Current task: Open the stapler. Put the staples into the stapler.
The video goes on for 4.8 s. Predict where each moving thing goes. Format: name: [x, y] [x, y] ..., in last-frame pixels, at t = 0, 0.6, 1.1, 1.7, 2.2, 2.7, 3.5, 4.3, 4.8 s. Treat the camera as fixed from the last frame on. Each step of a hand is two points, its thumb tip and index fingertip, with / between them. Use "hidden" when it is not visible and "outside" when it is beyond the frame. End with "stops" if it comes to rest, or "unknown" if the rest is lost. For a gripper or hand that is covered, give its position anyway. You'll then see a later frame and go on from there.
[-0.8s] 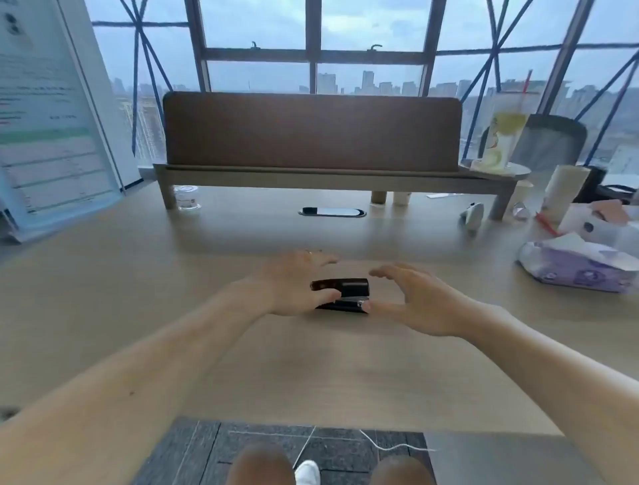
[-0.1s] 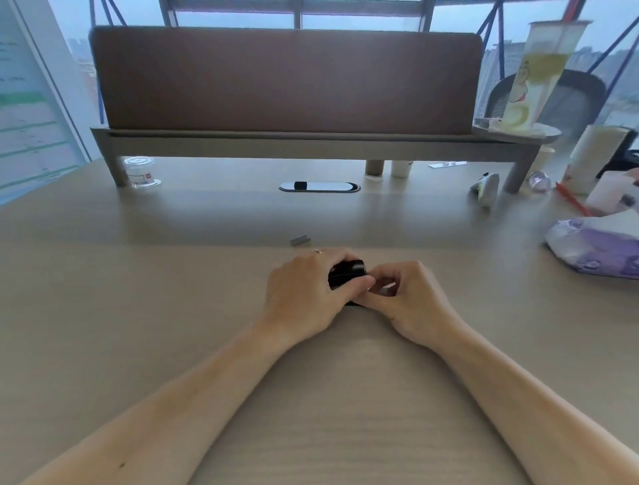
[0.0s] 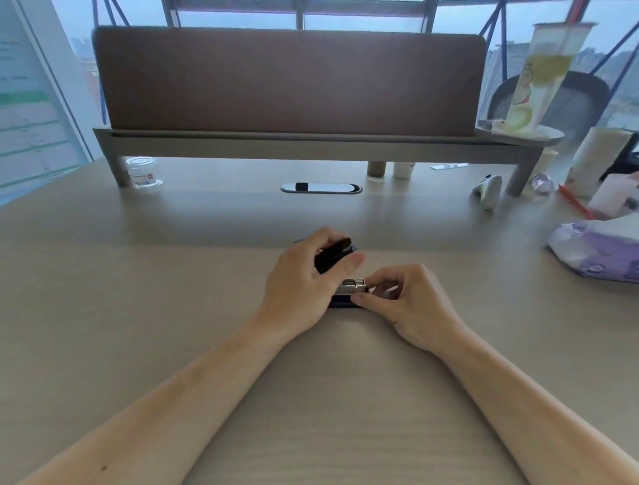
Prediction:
black stapler: [335, 280] [302, 292] [300, 297] [299, 295] [318, 300] [318, 300] [322, 306] stops
small silver strip of staples: [301, 243] [301, 243] [301, 243] [301, 243] [325, 238] [344, 270] [344, 277] [344, 284] [343, 286]
left hand: [360, 255]/[351, 251] [222, 245]/[231, 243] [282, 292]/[292, 274] [297, 235]/[294, 229] [317, 240]/[321, 230] [347, 274]/[350, 256] [336, 279]/[341, 277] [333, 284]/[339, 282] [334, 286]/[342, 284]
right hand: [354, 296]/[362, 292] [352, 299]/[359, 295] [354, 298]/[360, 294] [350, 301]/[358, 284] [370, 265]/[368, 273] [358, 262]/[351, 272] [357, 295]/[364, 283] [359, 292]/[361, 294] [358, 293]/[361, 293]

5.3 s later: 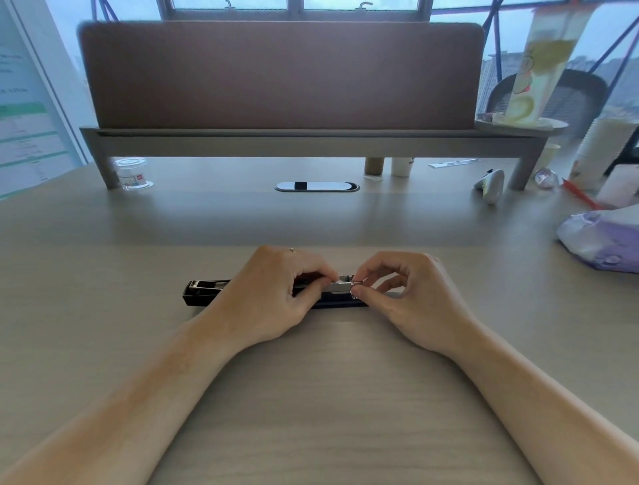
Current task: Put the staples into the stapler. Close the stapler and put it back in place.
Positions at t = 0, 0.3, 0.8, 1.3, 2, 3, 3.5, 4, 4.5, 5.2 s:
black stapler: [321, 297] [322, 295] [327, 294] [324, 295] [298, 291] [331, 282] [356, 289] [360, 288] [320, 282] [293, 188]
left hand: [328, 279]/[339, 279] [321, 276]/[332, 277] [328, 284]/[331, 285] [328, 288]/[314, 287] [253, 309]/[260, 289] [336, 298]/[332, 274] [364, 236]/[329, 285] [365, 237]/[336, 283] [307, 297]/[293, 276] [285, 198]/[275, 187]
right hand: [356, 288]/[358, 288] [356, 288]/[359, 287] [355, 288]/[359, 287] [355, 289]/[358, 284] [354, 289]/[354, 273] [352, 291]/[362, 251] [342, 307]/[353, 252] [343, 308]/[353, 256] [329, 315]/[353, 256] [320, 271]/[331, 230]

